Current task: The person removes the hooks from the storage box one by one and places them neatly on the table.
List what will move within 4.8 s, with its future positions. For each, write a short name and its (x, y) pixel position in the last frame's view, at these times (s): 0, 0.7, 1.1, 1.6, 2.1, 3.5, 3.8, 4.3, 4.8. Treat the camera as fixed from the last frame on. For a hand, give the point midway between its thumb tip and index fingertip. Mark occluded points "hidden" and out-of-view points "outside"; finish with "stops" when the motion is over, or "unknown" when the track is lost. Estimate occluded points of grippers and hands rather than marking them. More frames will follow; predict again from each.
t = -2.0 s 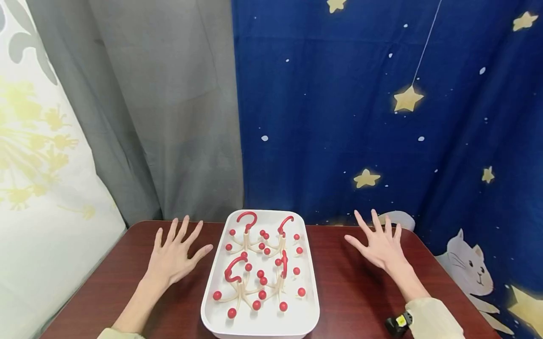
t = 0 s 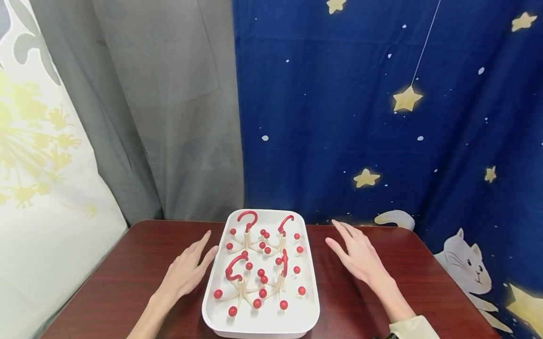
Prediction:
red and cream multi-arm hook: (281, 281) (281, 281) (281, 281) (281, 280) (282, 276) (321, 241) (329, 236) (336, 235) (337, 237)
left hand: (207, 241) (209, 245) (215, 248) stops
right hand: (327, 232) (297, 251) (281, 270) (277, 277) (278, 270) (322, 235) (332, 230) (341, 227) (340, 228)

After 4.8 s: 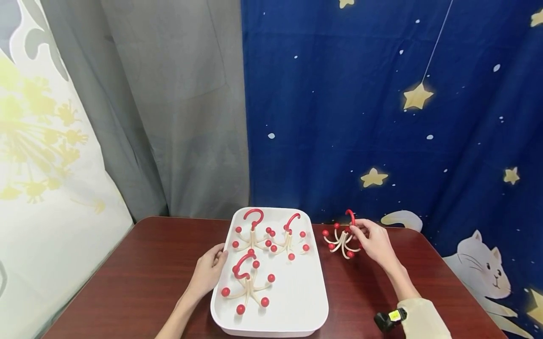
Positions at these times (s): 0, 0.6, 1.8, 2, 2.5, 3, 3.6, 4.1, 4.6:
right hand: (347, 228) (343, 226) (342, 220) (335, 221) (314, 229) (292, 238) (259, 250) (244, 256) (243, 262)

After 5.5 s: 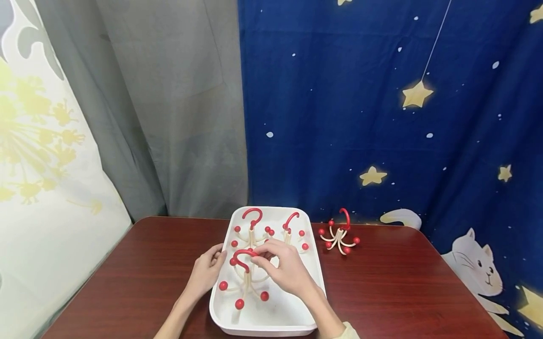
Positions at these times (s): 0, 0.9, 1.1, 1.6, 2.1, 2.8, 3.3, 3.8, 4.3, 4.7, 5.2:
red and cream multi-arm hook: (248, 278) (273, 258) (283, 256) (309, 253) (334, 250) (362, 248) (379, 241) (387, 238) stops
right hand: (246, 259) (278, 240) (289, 239) (318, 237) (344, 233) (372, 233) (390, 225) (397, 221) stops

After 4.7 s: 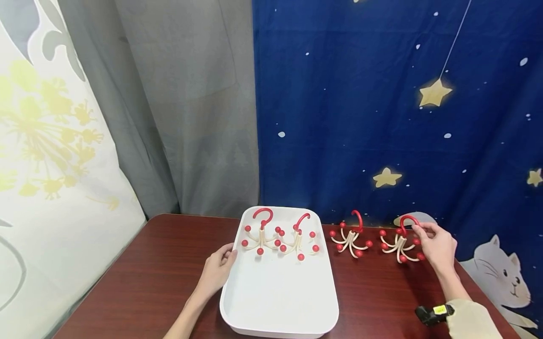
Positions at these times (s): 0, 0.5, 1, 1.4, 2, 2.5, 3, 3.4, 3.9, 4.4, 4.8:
right hand: (413, 226) (410, 227) (417, 218) (402, 213) (368, 211) (337, 213) (319, 214) (309, 214) (303, 217) (305, 220) (308, 217)

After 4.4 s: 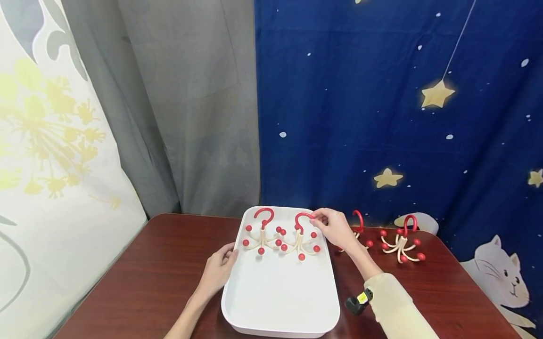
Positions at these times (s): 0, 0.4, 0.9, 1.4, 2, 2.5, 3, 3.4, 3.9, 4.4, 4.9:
red and cream multi-arm hook: (299, 237) (300, 235) (304, 232) (313, 233) (334, 239) (359, 246) (388, 255) (407, 265) (424, 281) (431, 292) (431, 293)
right hand: (306, 220) (309, 217) (314, 213) (326, 213) (348, 217) (376, 225) (408, 234) (432, 243) (450, 261) (455, 272) (456, 275)

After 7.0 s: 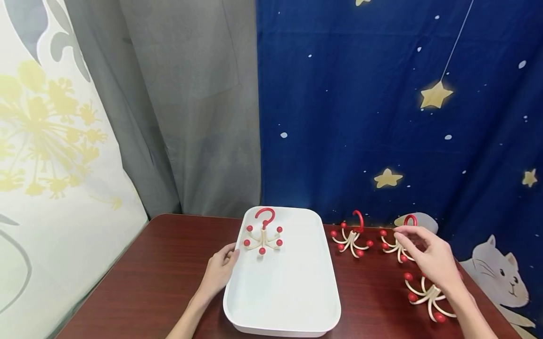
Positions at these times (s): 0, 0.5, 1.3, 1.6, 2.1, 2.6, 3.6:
right hand: (393, 235) (364, 226) (323, 217) (307, 213) (285, 210) (268, 211) (266, 212)

